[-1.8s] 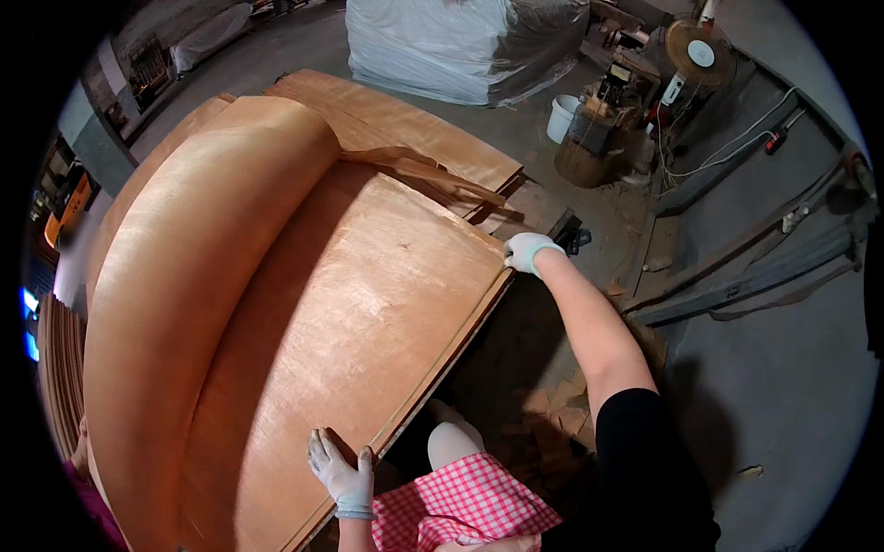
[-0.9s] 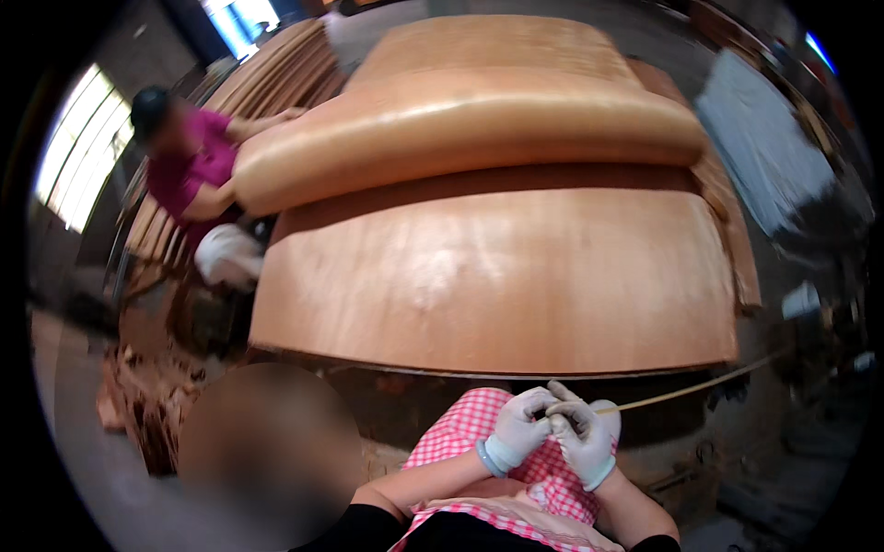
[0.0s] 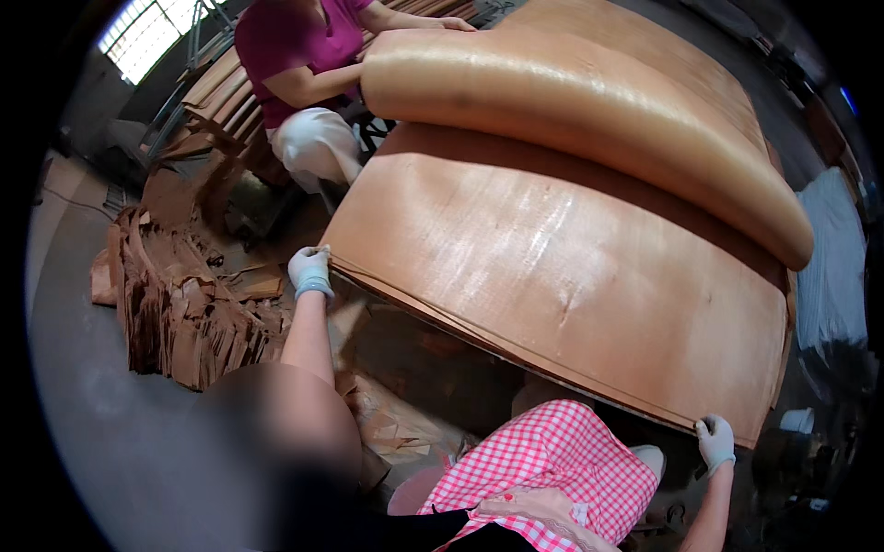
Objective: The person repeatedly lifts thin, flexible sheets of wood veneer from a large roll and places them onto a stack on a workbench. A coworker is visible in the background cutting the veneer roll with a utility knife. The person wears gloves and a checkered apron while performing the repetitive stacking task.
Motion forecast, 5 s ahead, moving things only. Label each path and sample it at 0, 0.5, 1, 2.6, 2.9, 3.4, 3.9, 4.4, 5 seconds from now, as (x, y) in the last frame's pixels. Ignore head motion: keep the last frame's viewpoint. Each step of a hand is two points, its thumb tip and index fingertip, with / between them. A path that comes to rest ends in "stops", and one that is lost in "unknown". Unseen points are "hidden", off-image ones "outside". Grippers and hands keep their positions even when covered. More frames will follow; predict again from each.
thin tan veneer tape: (500, 345) (499, 345) (526, 354) (699, 426) (722, 461) (527, 361) (506, 342) (595, 385) (681, 416)
left hand: (330, 245)/(326, 250) (334, 251)/(327, 256) (324, 248)/(314, 247) (644, 400)/(650, 362) (667, 458)/(673, 443) (402, 289)/(399, 289) (351, 255)/(344, 258) (505, 298)/(487, 257) (618, 386)/(626, 341)
right hand: (700, 426)/(704, 426) (693, 424)/(695, 426) (678, 417)/(686, 421) (743, 440)/(743, 442) (669, 456)/(668, 450) (674, 420)/(676, 418) (672, 417)/(683, 420) (655, 408)/(665, 412) (728, 435)/(726, 430)

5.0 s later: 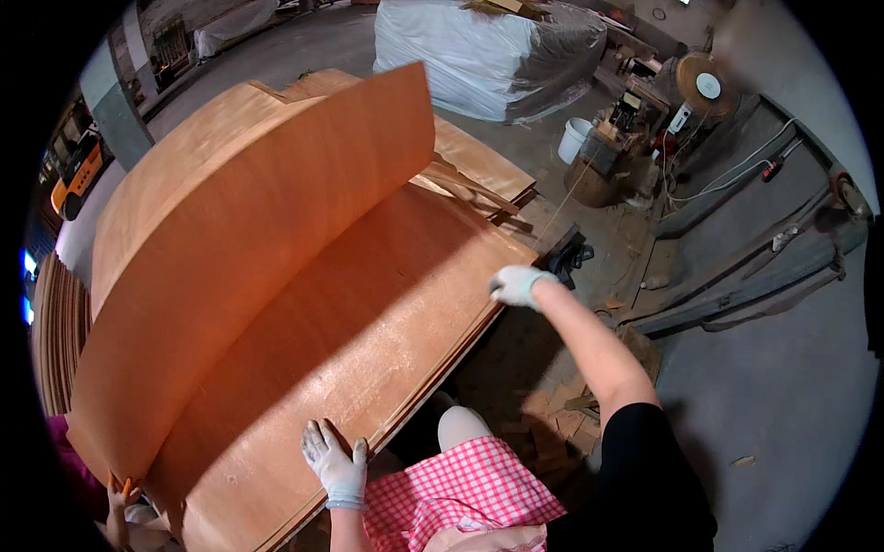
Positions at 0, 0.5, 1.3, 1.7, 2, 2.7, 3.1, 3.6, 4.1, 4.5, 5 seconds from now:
thin tan veneer tape: (431, 374) (568, 233) (306, 512) (308, 504) (334, 479) (442, 360) (462, 342) (449, 419) (299, 521) (308, 512) (361, 451)
left hand: (362, 443)/(320, 423) (381, 457)/(356, 446) outside outside (219, 548)/outside (375, 428)/(328, 406) (375, 428)/(334, 409) (398, 482)/(394, 479) outside outside (242, 517)/(217, 517)
right hand: (495, 300)/(492, 295) (527, 274)/(531, 273) (415, 402)/(417, 394) (438, 370)/(450, 351) (424, 384)/(438, 367) (502, 294)/(500, 289) (532, 262)/(539, 260) (394, 496)/(383, 471) (443, 368)/(446, 360) (430, 381)/(441, 366) (414, 393)/(427, 376)

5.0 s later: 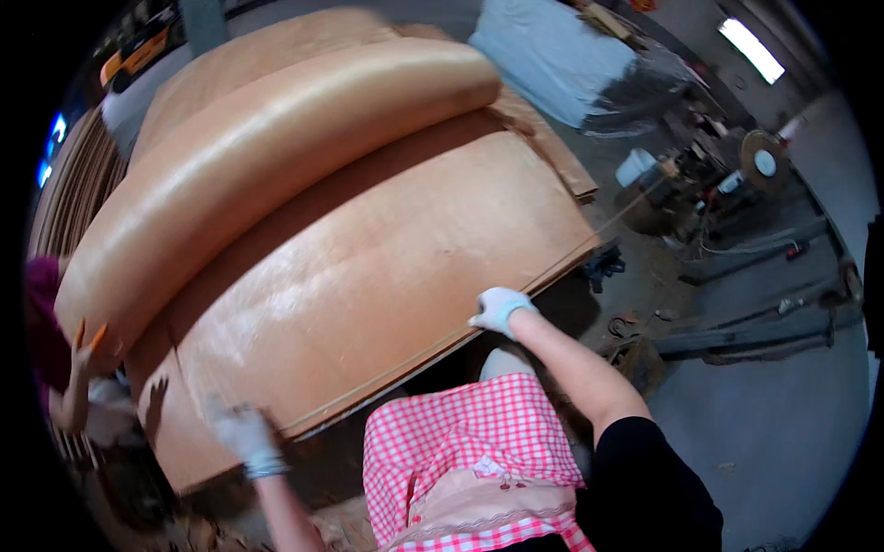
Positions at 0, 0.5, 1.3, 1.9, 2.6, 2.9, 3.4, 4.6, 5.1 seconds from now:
thin tan veneer tape: (398, 367) (485, 310) (577, 281) (316, 430) (340, 404) (418, 356) (492, 305) (396, 404) (301, 423)
left hand: (241, 410)/(211, 404) (432, 340)/(394, 302) (500, 361)/(489, 347) (210, 466)/(208, 466) (189, 472)/(185, 478) (300, 395)/(267, 382) (434, 339)/(399, 303) (372, 418)/(370, 419) (188, 472)/(189, 476)
right hand: (473, 322)/(485, 312) (526, 288)/(524, 285) (505, 341)/(505, 338) (491, 327)/(493, 324) (485, 316)/(501, 305) (476, 321)/(490, 310) (542, 278)/(538, 276) (428, 399)/(420, 381) (509, 302)/(511, 294)

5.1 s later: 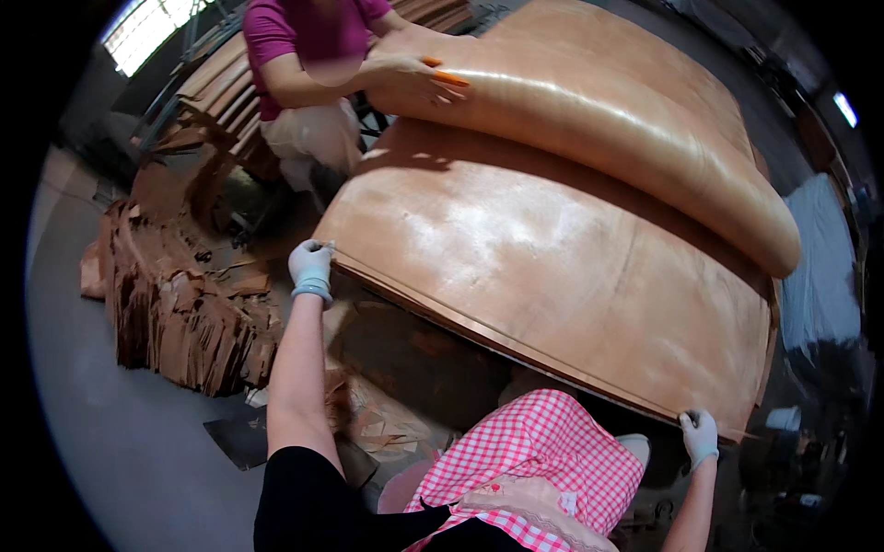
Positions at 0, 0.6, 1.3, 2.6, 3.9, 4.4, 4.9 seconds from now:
thin tan veneer tape: (497, 335) (532, 355) (614, 392) hidden (498, 338) (478, 334) (518, 352)
right hand: (683, 419)/(687, 416) (653, 412)/(664, 415) (669, 411)/(668, 412) (723, 434)/(722, 431) (682, 414)/(681, 413) (663, 412)/(664, 415) (662, 410)/(667, 413)

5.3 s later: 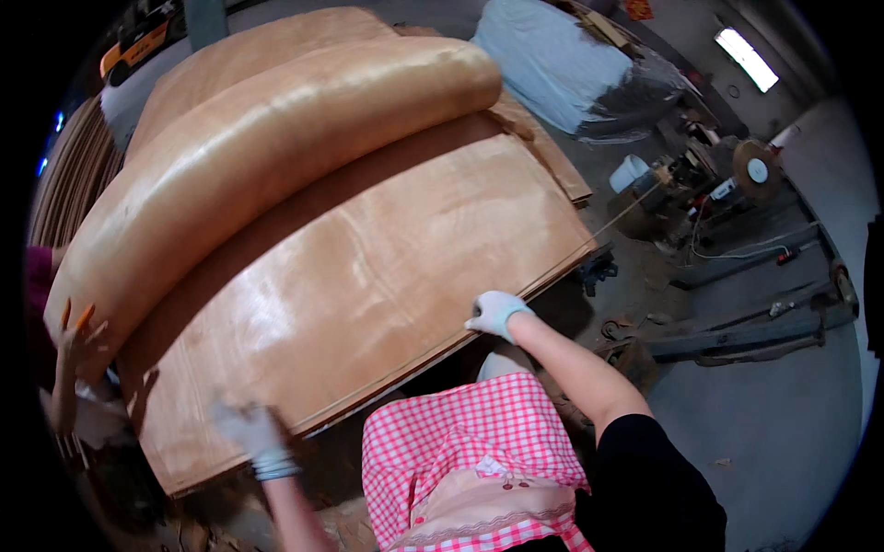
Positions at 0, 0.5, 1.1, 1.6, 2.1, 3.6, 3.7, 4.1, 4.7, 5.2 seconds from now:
thin tan veneer tape: (398, 368) (481, 314) (512, 297) (540, 337) (290, 434) (498, 301) (497, 301) (504, 298) (518, 371) (305, 429)
left hand: (245, 406)/(212, 397) (419, 341)/(396, 315) (422, 346)/(400, 325) (448, 404)/(444, 397) (173, 480)/(174, 483) unknown
right hand: (467, 326)/(478, 317) (525, 286)/(522, 284) (579, 259)/(580, 258) (447, 408)/(442, 397) (501, 308)/(503, 301) (568, 256)/(566, 252) (571, 254)/(569, 250) (567, 259)/(568, 260) (416, 436)/(407, 428) (468, 340)/(469, 339)

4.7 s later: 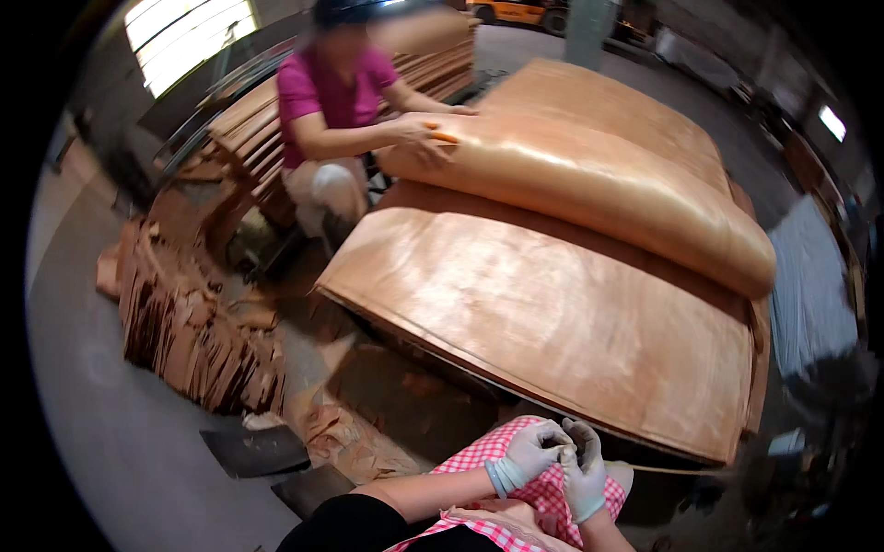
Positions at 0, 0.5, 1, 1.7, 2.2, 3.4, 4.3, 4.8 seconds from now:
thin tan veneer tape: (656, 469) (484, 372) (459, 366) (443, 384) (437, 389) (454, 357) (499, 377) (679, 438)
left hand: (562, 451)/(564, 444) (382, 310)/(377, 311) (352, 293)/(344, 295) (320, 312)/(318, 315) (312, 311)/(310, 315) (331, 278)/(325, 282) (334, 276)/(301, 270) (590, 414)/(598, 364)
right hand: (568, 445)/(566, 437) (632, 435)/(630, 435) (591, 439)/(590, 439) (590, 449)/(591, 446) (593, 454)/(593, 452) (619, 424)/(619, 431) (619, 426)/(630, 431) (611, 415)/(616, 419)

